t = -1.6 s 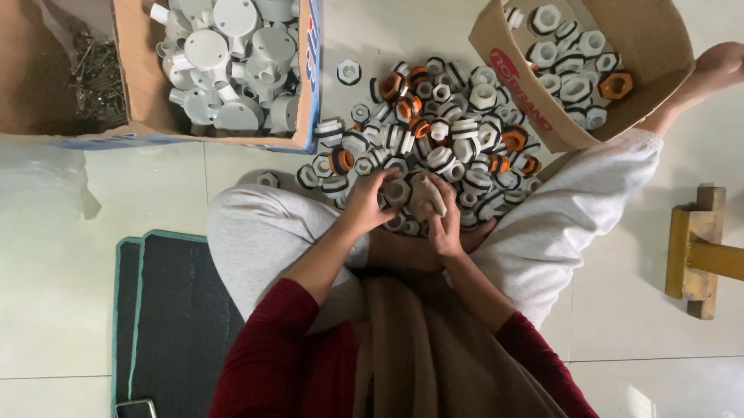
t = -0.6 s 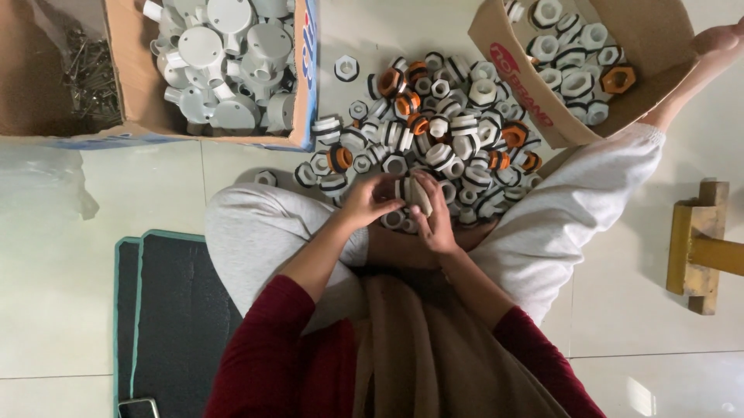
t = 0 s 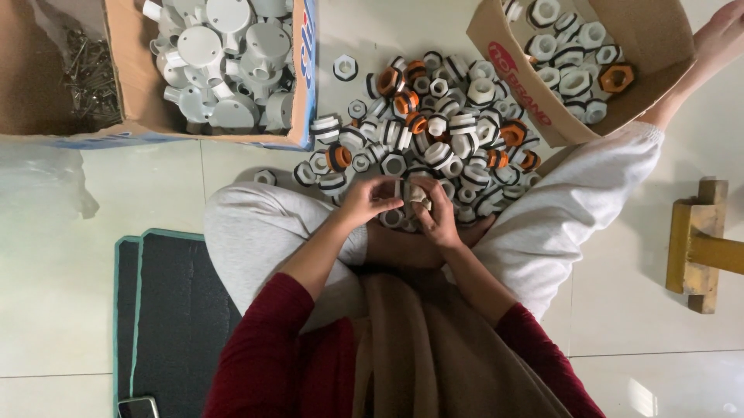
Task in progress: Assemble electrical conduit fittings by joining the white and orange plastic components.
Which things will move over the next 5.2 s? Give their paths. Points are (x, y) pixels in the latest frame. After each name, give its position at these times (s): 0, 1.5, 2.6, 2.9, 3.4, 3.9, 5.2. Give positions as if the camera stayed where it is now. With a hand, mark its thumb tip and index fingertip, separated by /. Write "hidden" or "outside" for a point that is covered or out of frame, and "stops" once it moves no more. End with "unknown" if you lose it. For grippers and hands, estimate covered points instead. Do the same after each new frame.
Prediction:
left hand: (403, 203)/(399, 181) (394, 192)/(392, 159) (397, 205)/(412, 180) (404, 211)/(413, 182) (395, 196)/(391, 161) (391, 183)/(394, 161) (406, 209)/(407, 176)
right hand: (415, 200)/(414, 178) (412, 207)/(419, 188) (432, 193)/(429, 190) (440, 188)/(434, 189) (426, 200)/(420, 195) (416, 198)/(417, 195) (420, 200)/(430, 195)

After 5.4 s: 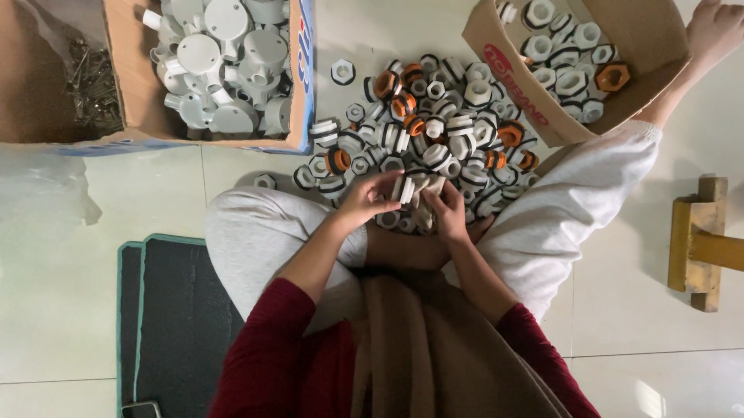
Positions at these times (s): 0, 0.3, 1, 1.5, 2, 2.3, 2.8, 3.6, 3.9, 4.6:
left hand: (403, 207)/(402, 170) (399, 205)/(390, 170) (384, 178)/(386, 169) (391, 196)/(393, 187) (396, 209)/(386, 168) (395, 197)/(389, 177) (402, 205)/(400, 186) (393, 193)/(391, 161) (387, 191)/(388, 175) (403, 218)/(406, 177)
right hand: (423, 187)/(427, 190) (432, 184)/(431, 185) (399, 210)/(416, 205) (418, 192)/(420, 184) (413, 199)/(424, 202) (423, 197)/(423, 197) (420, 205)/(410, 205) (408, 204)/(410, 205) (413, 203)/(416, 206) (418, 201)/(433, 188)

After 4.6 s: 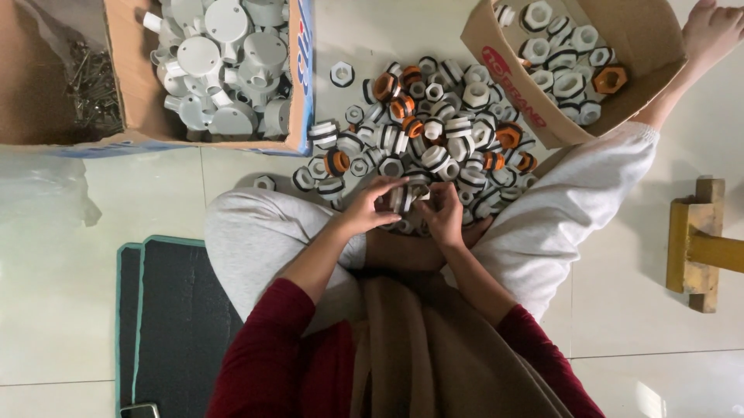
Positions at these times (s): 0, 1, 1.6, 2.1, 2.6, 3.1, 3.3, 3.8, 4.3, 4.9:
left hand: (402, 219)/(405, 178) (395, 216)/(408, 184) (399, 218)/(403, 183) (395, 205)/(389, 169) (391, 207)/(398, 175) (403, 207)/(407, 178) (444, 190)/(440, 155) (591, 91)/(587, 52) (562, 135)/(563, 93) (378, 208)/(378, 182)
right hand: (417, 202)/(432, 189) (420, 197)/(428, 196) (416, 203)/(426, 195) (432, 197)/(436, 186) (419, 206)/(419, 195) (441, 195)/(450, 187) (470, 180)/(474, 167) (611, 113)/(624, 103) (548, 133)/(545, 123) (413, 222)/(416, 199)

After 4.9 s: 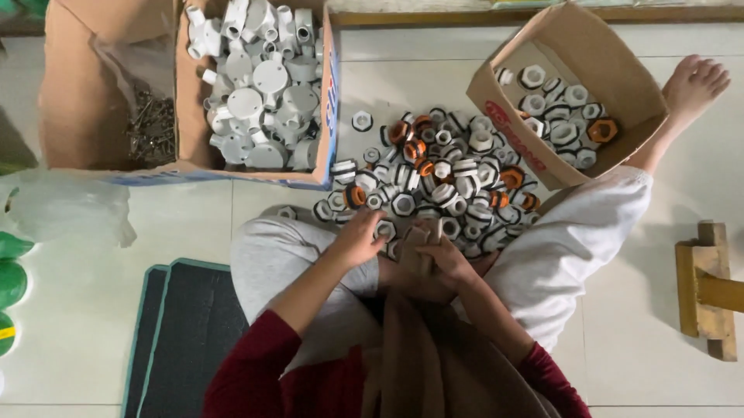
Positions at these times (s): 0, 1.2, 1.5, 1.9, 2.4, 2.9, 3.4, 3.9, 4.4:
left hand: (384, 238)/(385, 214) (403, 237)/(409, 207) (409, 235)/(401, 203) (408, 235)/(401, 213) (412, 252)/(401, 222) (410, 253)/(413, 226) (405, 237)/(408, 205) (403, 238)/(406, 210) (403, 229)/(400, 201)
right hand: (417, 253)/(420, 233) (428, 224)/(427, 206) (416, 231)/(417, 212) (411, 234)/(413, 214) (418, 229)/(416, 222) (428, 222)/(431, 216) (425, 232)/(421, 222) (427, 227)/(418, 222) (419, 234)/(414, 236)

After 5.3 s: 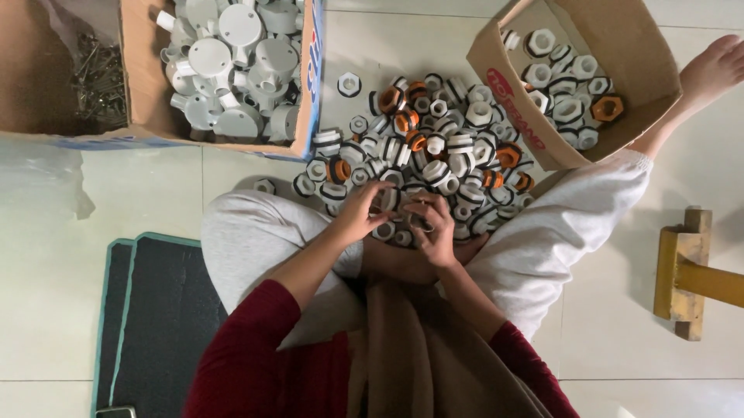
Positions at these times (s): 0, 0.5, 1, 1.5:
left hand: (392, 211)/(392, 182) (402, 223)/(404, 195) (395, 219)/(397, 189) (395, 209)/(383, 185)
right hand: (408, 217)/(406, 206) (426, 205)/(417, 198) (419, 203)/(411, 202) (404, 214)/(400, 213)

